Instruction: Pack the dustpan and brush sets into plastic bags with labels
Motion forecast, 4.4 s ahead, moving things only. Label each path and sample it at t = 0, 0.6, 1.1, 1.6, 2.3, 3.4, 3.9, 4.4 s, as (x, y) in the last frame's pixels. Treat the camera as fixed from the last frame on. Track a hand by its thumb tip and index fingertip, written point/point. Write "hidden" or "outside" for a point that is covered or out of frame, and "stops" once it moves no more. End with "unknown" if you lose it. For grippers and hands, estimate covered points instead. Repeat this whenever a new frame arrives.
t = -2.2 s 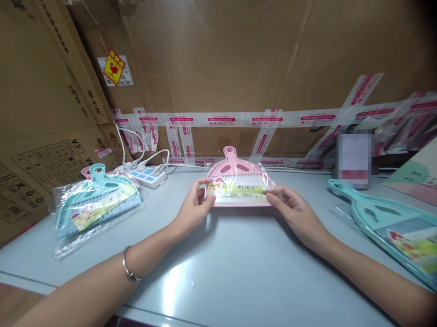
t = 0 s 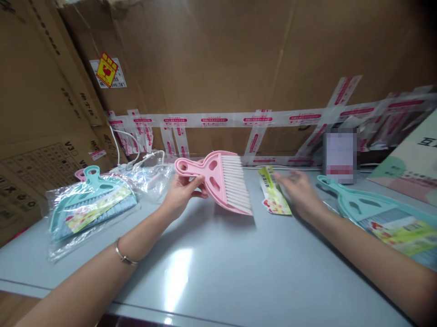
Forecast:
pink dustpan: (217, 187) (174, 169) (183, 185) (187, 188) (183, 190) stops
pink brush with white bristles: (220, 179) (275, 165) (227, 194) (233, 202) stops
teal dustpan: (382, 221) (382, 221) (382, 221) (316, 214) (229, 205) (248, 181) (259, 174) (243, 190)
teal brush with blue bristles: (381, 216) (381, 216) (381, 216) (312, 209) (226, 199) (247, 175) (258, 169) (246, 184)
large green printed label: (404, 237) (404, 237) (404, 237) (323, 229) (237, 220) (280, 254) stops
large clear plastic bag: (381, 225) (381, 225) (381, 225) (320, 222) (233, 217) (210, 164) (143, 161) (143, 172)
left hand: (206, 176)/(205, 167) (177, 164)/(165, 158) (175, 198)/(185, 197) (195, 188)/(202, 180) (217, 170)/(208, 158) (167, 131)/(167, 138) (158, 156)/(138, 140) (224, 192)/(220, 172)
right hand: (270, 178)/(280, 170) (254, 178)/(255, 174) (246, 199)/(228, 197) unknown

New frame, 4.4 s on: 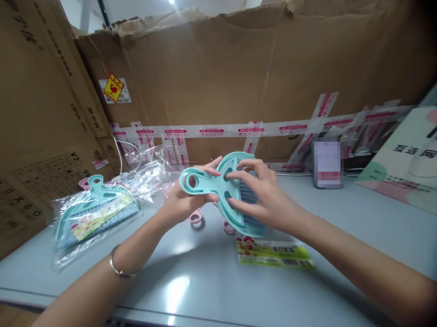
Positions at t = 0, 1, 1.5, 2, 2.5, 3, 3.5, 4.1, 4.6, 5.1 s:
teal dustpan: (236, 193) (188, 186) (193, 184) (190, 178) (159, 198) (187, 243) (214, 217) (211, 225) stops
teal brush with blue bristles: (239, 189) (230, 186) (230, 186) (230, 186) (230, 186) (230, 186) (230, 186) (232, 187) (229, 203) (225, 225)
large green printed label: (274, 253) (274, 253) (276, 245) (276, 229) (276, 206) stops
left hand: (220, 196)/(217, 179) (187, 200)/(195, 198) (181, 196)/(195, 191) (179, 186)/(184, 179) (129, 157)/(133, 160) (181, 189)/(192, 179) (208, 197)/(213, 190) (211, 203)/(218, 199) (211, 201)/(216, 199) (213, 199)/(218, 199)
right hand: (232, 192)/(232, 177) (251, 205)/(250, 206) (280, 248)/(272, 237) unknown

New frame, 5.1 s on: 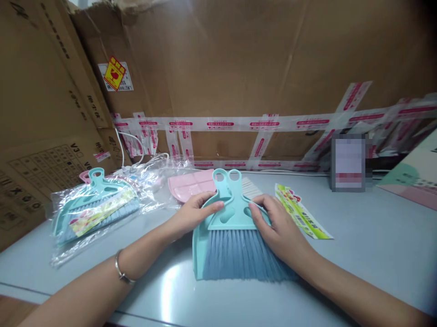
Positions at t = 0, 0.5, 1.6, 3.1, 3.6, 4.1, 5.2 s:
teal dustpan: (232, 238) (232, 239) (226, 225) (224, 200) (223, 200) (221, 200) (225, 203)
teal brush with blue bristles: (238, 232) (235, 234) (223, 214) (221, 193) (220, 192) (220, 194) (224, 197)
large green printed label: (302, 214) (302, 214) (302, 214) (301, 215) (302, 218) (230, 240) (232, 218)
left hand: (224, 200)/(228, 200) (225, 209)/(228, 205) (211, 190)/(216, 192) (208, 190)/(209, 186) (208, 189)/(208, 182) (212, 191)/(211, 183) (215, 194)/(214, 186)
right hand: (251, 206)/(251, 211) (245, 205)/(249, 199) (242, 208)/(240, 196) (269, 197)/(280, 188) (275, 187)/(291, 192) (238, 214)/(241, 211) (238, 215)/(229, 209)

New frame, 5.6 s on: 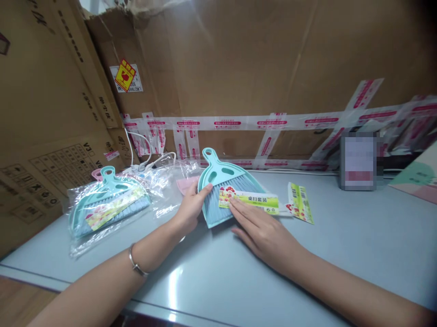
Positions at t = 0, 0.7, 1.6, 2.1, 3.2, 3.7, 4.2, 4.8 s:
teal dustpan: (229, 193) (238, 196) (260, 192) (261, 200) (258, 192) (258, 188) (256, 192) (261, 187)
teal brush with blue bristles: (226, 184) (233, 188) (255, 184) (256, 189) (256, 184) (254, 181) (252, 184) (255, 180)
large green printed label: (249, 200) (243, 198) (262, 193) (265, 197) (278, 186) (273, 187) (276, 190) (264, 202)
large clear plastic bag: (171, 186) (171, 186) (174, 180) (179, 178) (211, 165) (223, 168) (237, 173) (252, 165)
left hand: (216, 183)/(213, 179) (229, 201)/(223, 185) (204, 195)/(199, 186) (205, 189)/(195, 192) (226, 208)/(232, 194) (225, 208)/(238, 195) (230, 222)/(251, 207) (233, 190)/(232, 180)
right hand: (237, 225)/(227, 208) (245, 232)/(227, 217) (262, 192)/(264, 181) (264, 192)/(263, 182) (270, 188)/(263, 183) (269, 191)/(265, 179) (263, 195)/(262, 181) (264, 195)/(263, 181)

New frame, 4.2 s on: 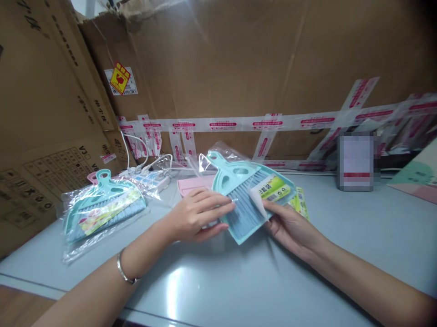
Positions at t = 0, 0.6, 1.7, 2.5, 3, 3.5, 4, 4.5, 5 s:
teal dustpan: (250, 194) (254, 190) (239, 192) (241, 196) (233, 195) (235, 186) (229, 182) (236, 182) (239, 179)
teal brush with blue bristles: (246, 186) (248, 182) (237, 184) (240, 187) (231, 187) (233, 179) (229, 176) (234, 175) (238, 171)
large green printed label: (270, 193) (257, 205) (239, 202) (241, 195) (230, 190) (236, 184) (231, 180) (236, 182) (242, 179)
large clear plastic bag: (225, 177) (241, 169) (230, 176) (239, 183) (230, 189) (235, 189) (232, 190) (234, 191) (238, 186)
left hand: (223, 226)/(243, 211) (225, 193)/(225, 183) (217, 192)/(211, 177) (226, 204)/(219, 181) (213, 190)/(210, 182) (225, 200)/(220, 192) (217, 189)/(214, 188) (219, 192)/(217, 188) (227, 224)/(204, 162)
right hand: (257, 198)/(256, 183) (256, 198)/(257, 183) (258, 197)/(264, 185) (258, 195)/(256, 188) (255, 210)/(250, 195) (254, 198)/(256, 207) (268, 189)/(258, 180) (260, 204)/(260, 201) (272, 190)/(274, 200)

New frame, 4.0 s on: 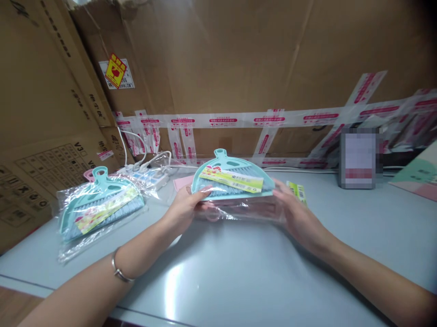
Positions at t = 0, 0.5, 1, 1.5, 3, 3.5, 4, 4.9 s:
pink dustpan: (184, 183) (184, 183) (184, 183) (184, 183) (184, 183) (192, 187) (193, 181) (239, 270)
teal dustpan: (230, 180) (237, 180) (241, 177) (243, 177) hidden (405, 234) stops
teal brush with blue bristles: (229, 174) (236, 173) (239, 169) (241, 168) hidden (403, 226) stops
large green printed label: (232, 178) (237, 180) (243, 177) (243, 183) hidden (412, 235) stops
large clear plastic bag: (234, 189) (237, 190) (242, 184) (243, 179) hidden (403, 240) stops
left hand: (217, 187)/(214, 186) (219, 190)/(217, 186) (228, 224)/(204, 159) (219, 190)/(212, 186) (221, 200)/(222, 187) (224, 219)/(222, 210) (188, 182)/(197, 182) (198, 190)/(186, 194)
right hand: (270, 187)/(259, 178) (262, 203)/(262, 200) (275, 188)/(276, 199) (276, 190)/(278, 165) unknown

